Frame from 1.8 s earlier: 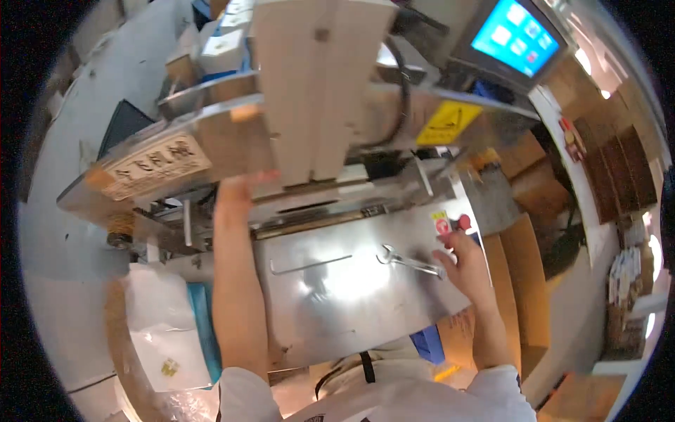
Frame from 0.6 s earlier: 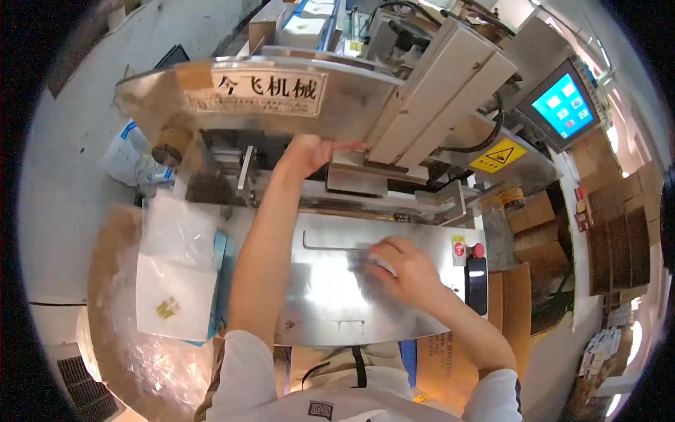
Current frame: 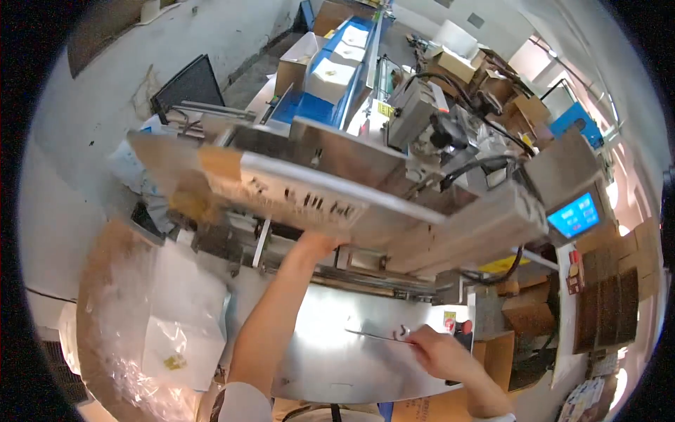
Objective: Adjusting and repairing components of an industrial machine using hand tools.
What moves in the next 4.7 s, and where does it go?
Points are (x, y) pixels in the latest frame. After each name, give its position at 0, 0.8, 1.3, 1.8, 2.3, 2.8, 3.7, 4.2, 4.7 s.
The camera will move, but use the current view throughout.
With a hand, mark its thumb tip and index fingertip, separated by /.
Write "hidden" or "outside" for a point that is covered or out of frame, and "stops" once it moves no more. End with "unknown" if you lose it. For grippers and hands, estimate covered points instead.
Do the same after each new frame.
L-shaped metal hex key: (382, 338) (449, 191) (429, 187) (430, 184) (431, 185) (430, 176) (428, 182) (424, 180) (422, 179)
left hand: (343, 215)/(347, 208) (361, 216)/(369, 216) (364, 218)/(371, 218) (363, 213)/(373, 214) (363, 213)/(371, 215) stops
right hand: (420, 351)/(415, 340) (499, 171)/(488, 170) (473, 180)/(462, 174) (478, 176)/(464, 168) (478, 176)/(466, 169) (481, 176)/(475, 173) (477, 178)/(464, 169) (473, 175)/(466, 169) (469, 174)/(463, 169)

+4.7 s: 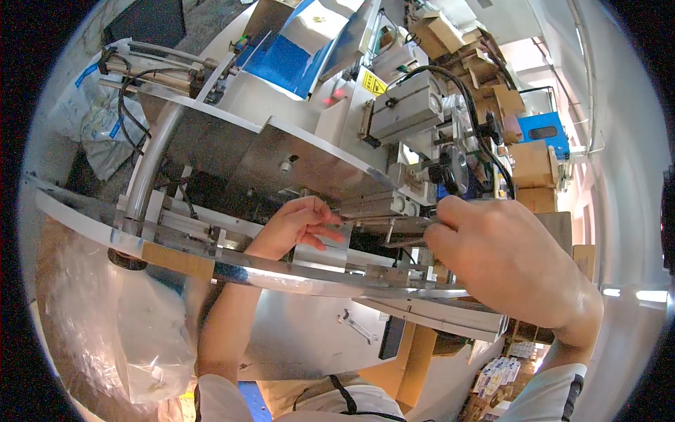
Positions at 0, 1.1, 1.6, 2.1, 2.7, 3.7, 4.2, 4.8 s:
L-shaped metal hex key: (416, 242) (423, 247) (423, 265) (421, 250) (405, 248) (421, 245) (555, 258) hidden
right hand: (469, 260)/(465, 254) (476, 253)/(476, 251) (467, 266)/(476, 262) (455, 260)/(472, 257) (439, 253)/(454, 251) (472, 245)/(481, 240) (563, 273)/(568, 268) (412, 350)/(406, 338)

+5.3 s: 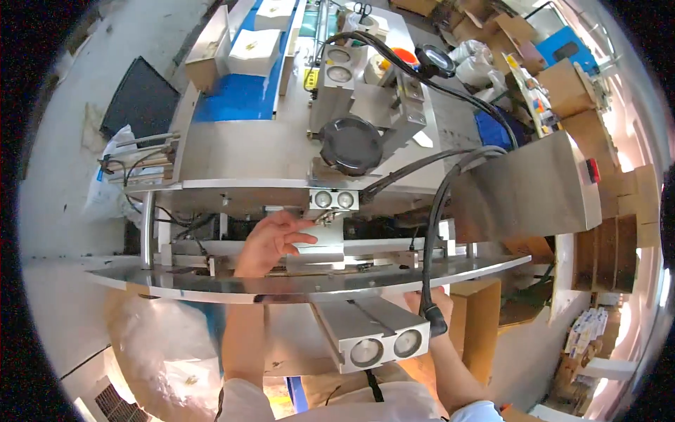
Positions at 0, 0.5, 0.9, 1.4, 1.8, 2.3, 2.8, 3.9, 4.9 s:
L-shaped metal hex key: hidden hidden (372, 256) (350, 256) (335, 251) (328, 259) (322, 260) stops
right hand: (409, 297)/(411, 294) (404, 310)/(397, 306) (397, 276)/(393, 271) (365, 245)/(364, 258) (353, 261)/(348, 262) (336, 264)/(329, 264) (327, 268)/(322, 269) stops

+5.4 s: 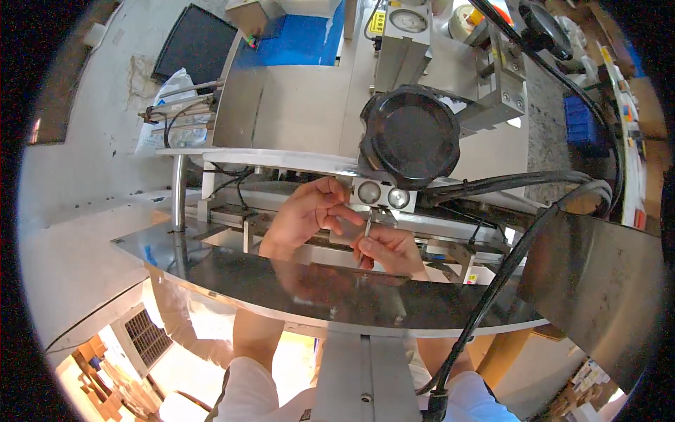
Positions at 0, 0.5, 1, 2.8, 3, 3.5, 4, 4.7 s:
L-shaped metal hex key: (366, 232) (381, 242) (374, 239) (399, 362) (290, 394) (266, 334) (240, 234) (369, 241)
left hand: (333, 195)/(342, 195) (335, 193)/(343, 195) (337, 195)/(346, 198) (313, 325)/(321, 322) (294, 412)/(305, 406) (156, 337)/(158, 335) (185, 195)/(194, 231) (341, 226)/(337, 240)
right hand: (366, 242)/(359, 248) (378, 259)/(374, 255) (376, 252)/(366, 252) (410, 361)/(399, 361) (324, 399)/(308, 392) (345, 375)/(335, 365) (448, 304)/(444, 293) (440, 251)/(416, 235)

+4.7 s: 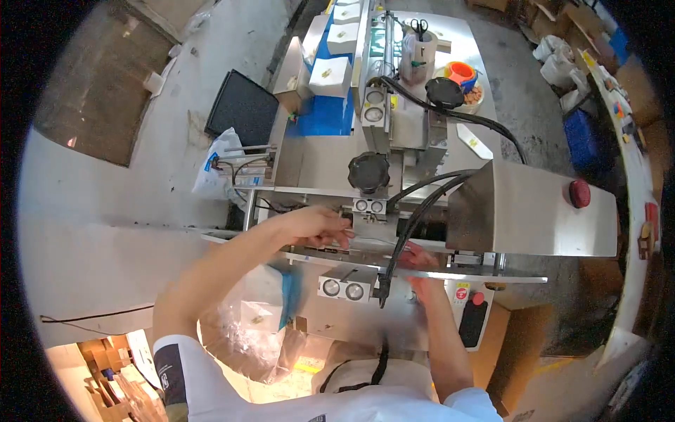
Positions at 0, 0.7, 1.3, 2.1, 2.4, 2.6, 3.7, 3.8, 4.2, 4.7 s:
L-shaped metal hex key: (371, 239) (398, 240) (398, 244) (394, 246) (392, 249) (379, 243) (386, 234) (388, 241) (400, 242) (397, 242)
left hand: (351, 224)/(350, 235) (374, 231)/(377, 238) stops
right hand: (421, 249)/(407, 242) (450, 246)/(423, 245) (446, 240)/(417, 241) (425, 247)/(414, 249) (429, 263)/(395, 247) (426, 260)/(397, 248) (403, 242)/(399, 244) (410, 246)/(407, 244) (430, 250)/(420, 242) (428, 253)/(411, 242)

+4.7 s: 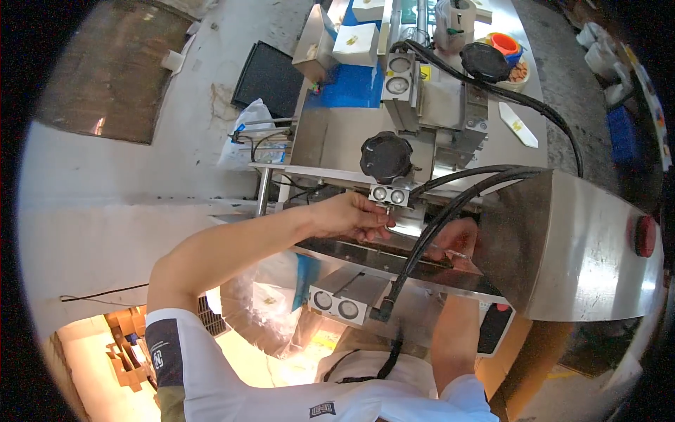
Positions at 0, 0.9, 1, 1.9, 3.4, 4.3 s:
L-shaped metal hex key: (418, 239) (421, 235) (421, 234) (402, 228) (423, 240) (420, 240)
right hand: (451, 257)/(434, 241) (444, 250)/(429, 235) (445, 245)/(432, 230) (417, 231)/(416, 230) (449, 260)/(447, 254) (440, 263)/(439, 252)

